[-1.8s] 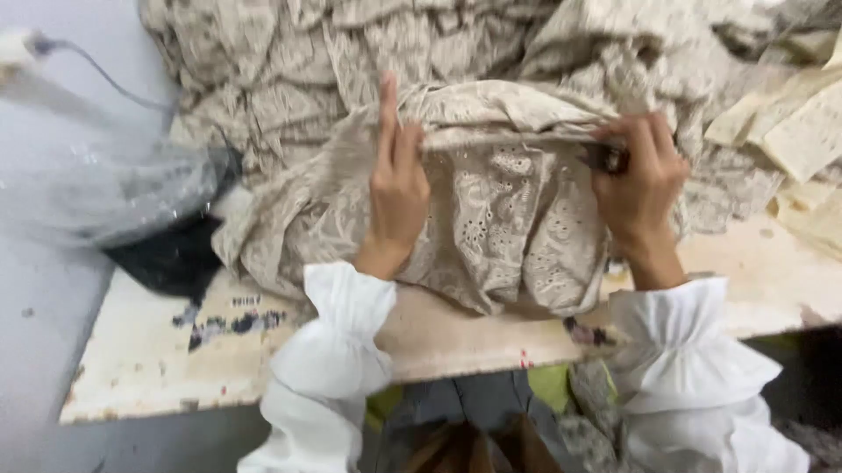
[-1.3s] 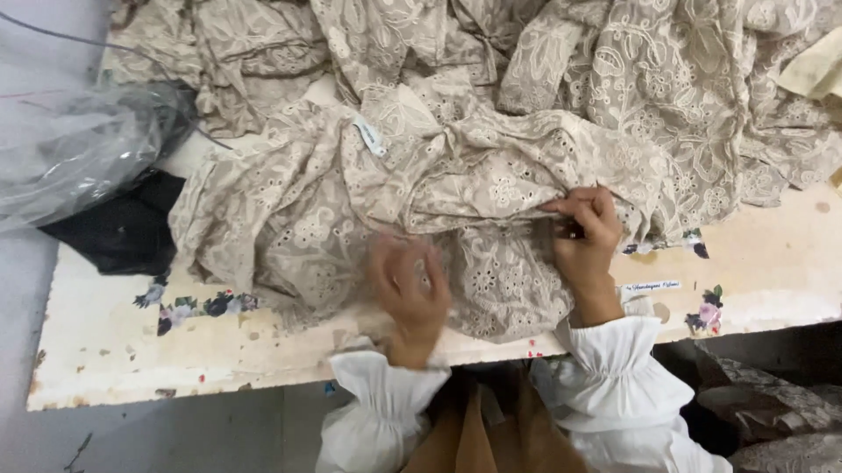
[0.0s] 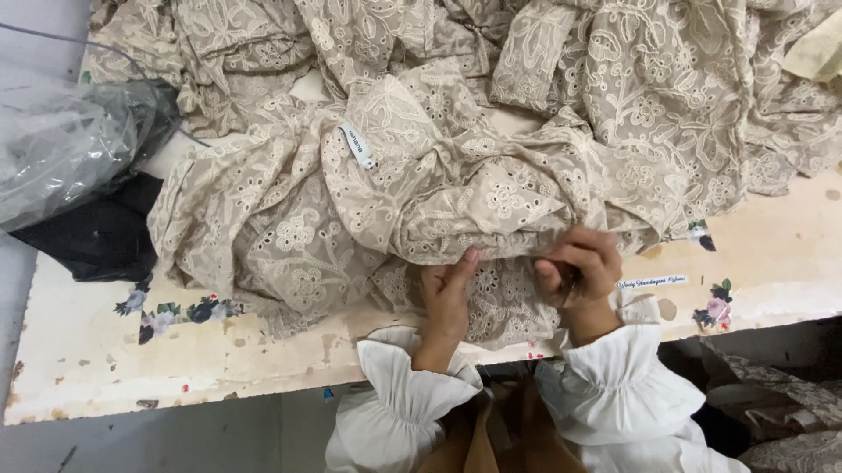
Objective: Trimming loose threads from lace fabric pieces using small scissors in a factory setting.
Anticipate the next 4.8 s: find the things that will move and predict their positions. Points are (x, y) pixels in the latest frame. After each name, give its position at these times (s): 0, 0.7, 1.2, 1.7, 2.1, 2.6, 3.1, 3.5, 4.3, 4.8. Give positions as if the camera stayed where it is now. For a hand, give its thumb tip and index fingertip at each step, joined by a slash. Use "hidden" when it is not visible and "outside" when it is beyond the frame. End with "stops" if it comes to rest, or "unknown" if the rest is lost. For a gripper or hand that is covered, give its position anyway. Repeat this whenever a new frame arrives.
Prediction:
beige embroidered lace garment: (428, 204) (421, 202) (417, 208) (413, 213) (408, 213) (414, 214) (413, 214) (411, 216) (405, 212) (473, 149)
small dark thread scissors: (567, 276) (513, 277) (500, 307) (505, 316) (475, 315) (476, 311) (476, 311) (492, 287) (490, 218) outside
left hand: (469, 262)/(468, 257) (476, 283)/(470, 264) (470, 250)/(455, 235) (426, 278)/(435, 283) (439, 305)/(440, 303) (450, 312)/(449, 314) (454, 313)/(452, 316) (461, 335)/(467, 335) (281, 218)/(285, 194) (249, 189)/(64, 174)
right hand: (543, 258)/(552, 248) (486, 250)/(487, 247) (487, 285)/(477, 277) (478, 288)/(476, 283) (496, 312)/(467, 308) (477, 302)/(477, 302) (465, 303)/(491, 330) (477, 291)/(510, 215) (484, 247)/(454, 213) (818, 33)/(783, 6)

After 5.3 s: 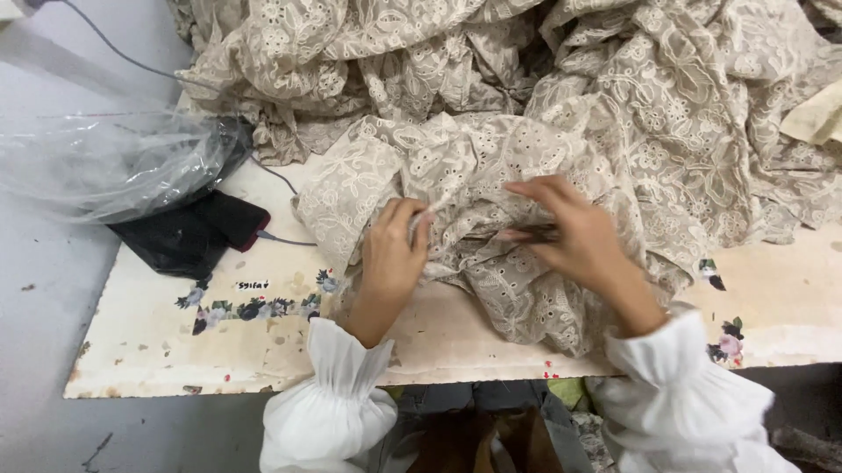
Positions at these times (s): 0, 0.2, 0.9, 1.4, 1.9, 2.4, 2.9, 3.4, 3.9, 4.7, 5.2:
beige embroidered lace garment: (487, 217) (480, 215) (467, 211) (464, 213) (467, 208) (467, 214) (458, 212) (484, 230) (467, 227) (477, 220) (472, 216)
small dark thread scissors: (537, 234) (547, 212) (552, 290) (518, 265) (524, 292) (474, 306) (508, 313) (455, 326) (438, 324) (505, 342) (589, 289)
left hand: (431, 219)/(427, 214) (392, 203)/(399, 207) (459, 276)/(456, 280) (475, 286)/(455, 278) (450, 289)/(452, 287) (447, 302)/(451, 302) (398, 318)/(390, 309) (408, 262)/(390, 252) (401, 302)/(411, 305) (401, 316)/(385, 311) (412, 308)/(405, 311)
right hand: (511, 238)/(505, 191) (522, 214)/(512, 197) (501, 291)/(499, 277) (478, 262)/(475, 268) (497, 294)/(499, 263) (473, 300)/(470, 313) (464, 337)/(479, 269) (462, 331)/(448, 313) (445, 330)/(420, 331) (505, 356)/(484, 336) (577, 250)/(568, 260)

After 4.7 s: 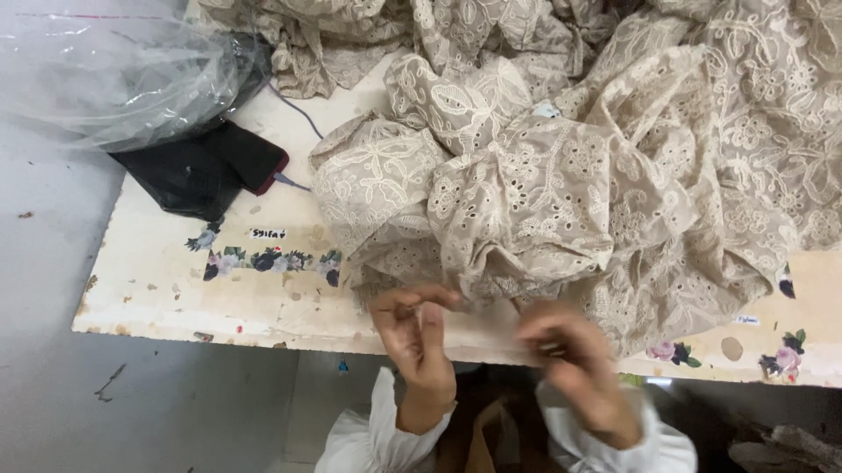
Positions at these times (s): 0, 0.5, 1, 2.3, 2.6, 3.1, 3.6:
small dark thread scissors: (553, 348) (659, 297) (709, 285) (669, 269) (513, 354) (495, 327) (489, 328)
left hand: (434, 307)/(418, 300) (446, 295)/(440, 301) (471, 285)/(471, 288) (462, 322)/(457, 329) (471, 337)/(470, 347) (482, 352)/(478, 359) (483, 354)/(475, 363)
right hand: (553, 367)/(526, 336) (652, 248)/(640, 260) (689, 240)/(700, 241) (630, 220)/(640, 223) (531, 368)/(496, 351) (499, 327)/(481, 329) (493, 327)/(484, 328)

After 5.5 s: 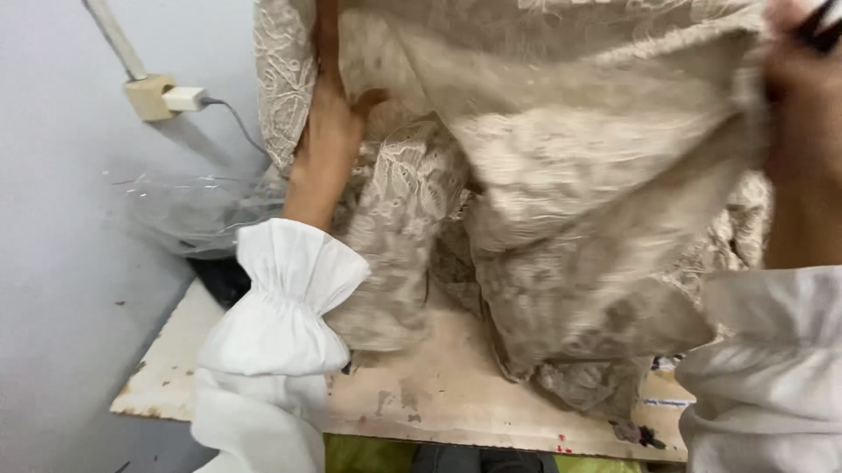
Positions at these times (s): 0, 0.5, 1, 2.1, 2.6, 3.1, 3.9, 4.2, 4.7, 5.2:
beige embroidered lace garment: (539, 177) (512, 148) (495, 302) (456, 289) (462, 271) (456, 248) (469, 256) (475, 259) (462, 267) (463, 254)
small dark thread scissors: (818, 26) hidden hidden (509, 316) (617, 285) (535, 273) (720, 293) (720, 316) (606, 311) (616, 310)
left hand: (392, 92)/outside (281, 152)/(281, 111) (342, 263)/(325, 256) (407, 310)/(403, 315) (319, 225)/(320, 249) (464, 252)/(466, 264) (317, 256)/(288, 249) (286, 291)/(265, 274) (473, 267)/(452, 243) (574, 331)/(568, 305)

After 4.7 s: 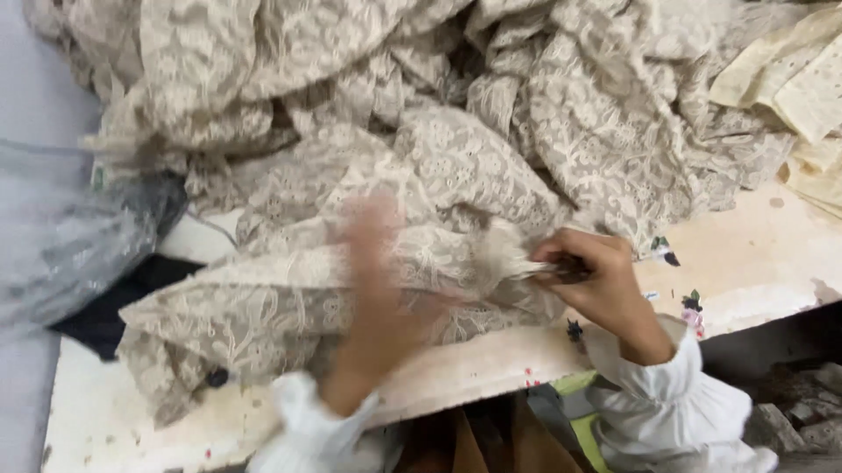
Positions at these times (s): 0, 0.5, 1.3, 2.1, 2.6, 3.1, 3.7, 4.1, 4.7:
beige embroidered lace garment: (382, 256) (373, 258) (379, 261) (427, 274) (418, 270) (380, 264) (344, 282) (348, 276) (338, 266)
small dark thread scissors: (563, 268) (578, 282) (591, 306) outside (818, 243) (694, 228) (531, 309) (570, 254) (547, 284)
left hand: (391, 267)/(355, 241) (533, 334)/(519, 285) (520, 312)/(550, 260) (431, 274)/(417, 240) (280, 301)/(261, 296) (297, 285)/(319, 268) (386, 269)/(378, 228) (478, 313)/(493, 303) (463, 287)/(473, 313)
right hand: (521, 271)/(531, 254) (530, 290)/(524, 283) (539, 296)/(515, 296) (783, 258)/(810, 254) (776, 202)/(795, 174) (668, 224)/(676, 186) (486, 310)/(485, 313) (541, 258)/(544, 244) (530, 306)/(545, 269)

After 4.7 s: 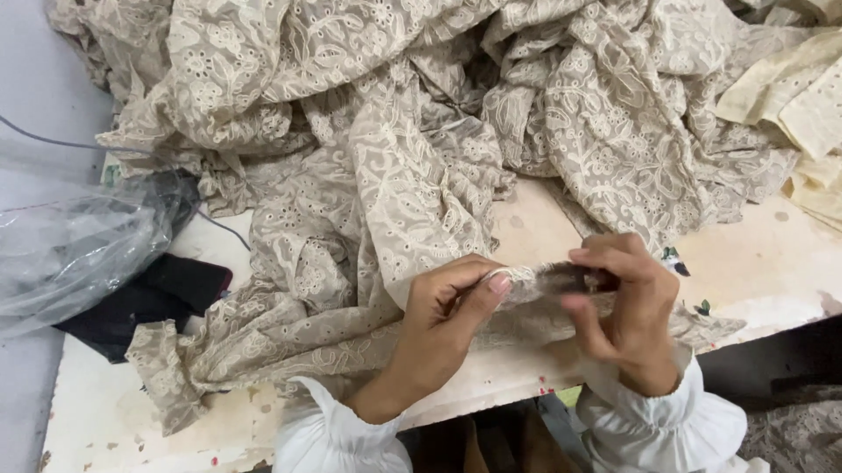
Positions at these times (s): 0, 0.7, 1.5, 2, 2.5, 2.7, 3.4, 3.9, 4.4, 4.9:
beige embroidered lace garment: (375, 256) (382, 253) (372, 265) (464, 278) (466, 271) (434, 272) (444, 278) (472, 278) (469, 237) (448, 262)
small dark thread scissors: (585, 280) (556, 287) (582, 291) (741, 319) (753, 161) (596, 229) (717, 168) (732, 59) (770, 93) (690, 186)
left hand: (506, 279)/(513, 306) (512, 283)/(531, 292) (517, 299)/(522, 286) (365, 243)/(313, 207) (352, 227)/(349, 234) (441, 240)/(430, 242) (393, 293)/(365, 269) (430, 252)/(418, 251) (224, 29)/outside (564, 194)/(581, 183)
right hand: (567, 301)/(583, 264) (537, 295)/(545, 277) (556, 272)/(554, 263) (745, 266)/(718, 284) (747, 157)/(744, 160) (552, 212)/(555, 158) (658, 151)/(653, 155) (688, 29)/(676, 39) (748, 47)/(735, 66) (632, 179)/(622, 179)

